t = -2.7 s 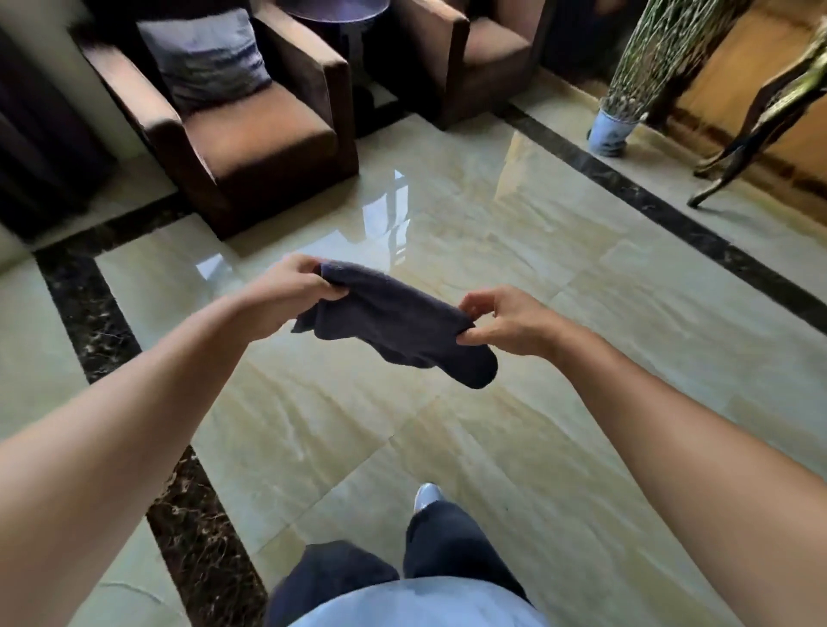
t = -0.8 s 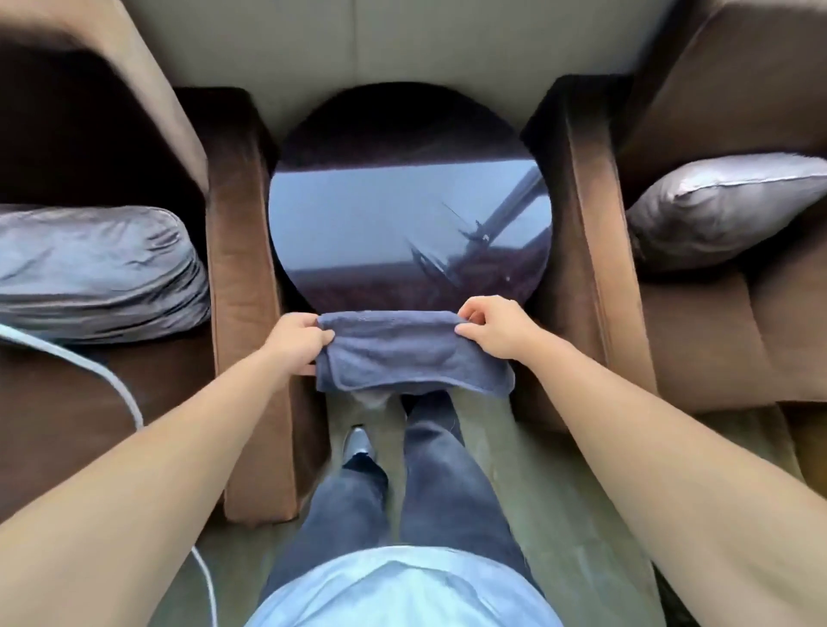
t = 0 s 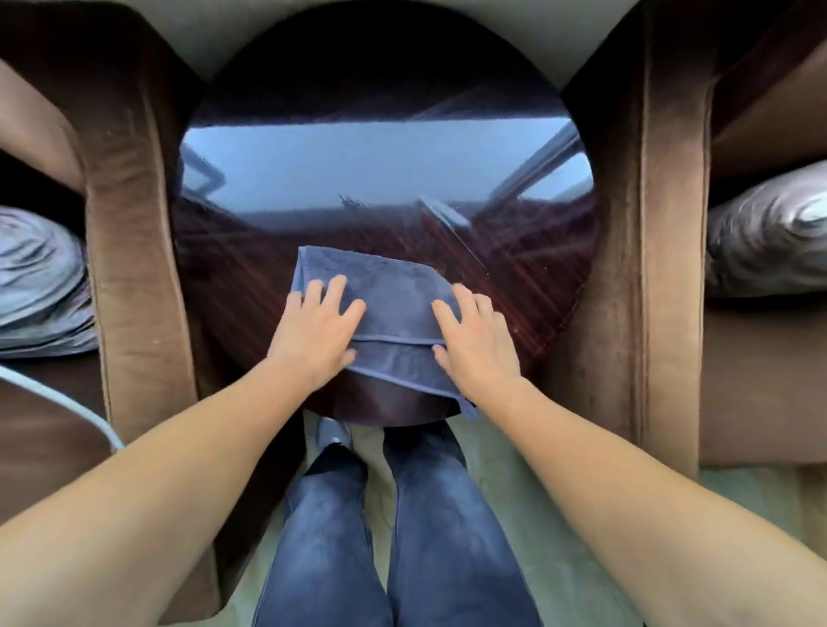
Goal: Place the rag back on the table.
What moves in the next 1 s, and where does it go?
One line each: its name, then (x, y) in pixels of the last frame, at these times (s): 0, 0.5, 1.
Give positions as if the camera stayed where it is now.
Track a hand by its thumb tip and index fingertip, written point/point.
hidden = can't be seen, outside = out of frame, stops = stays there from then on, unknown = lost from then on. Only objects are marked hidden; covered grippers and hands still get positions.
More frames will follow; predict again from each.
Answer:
dark blue-gray rag: (384, 318) (385, 323) (387, 337)
left hand: (348, 356)/(347, 309) (320, 333)/(324, 324) (304, 297)/(310, 294)
right hand: (445, 352)/(446, 311) (488, 353)/(483, 344) (489, 330)/(494, 332)

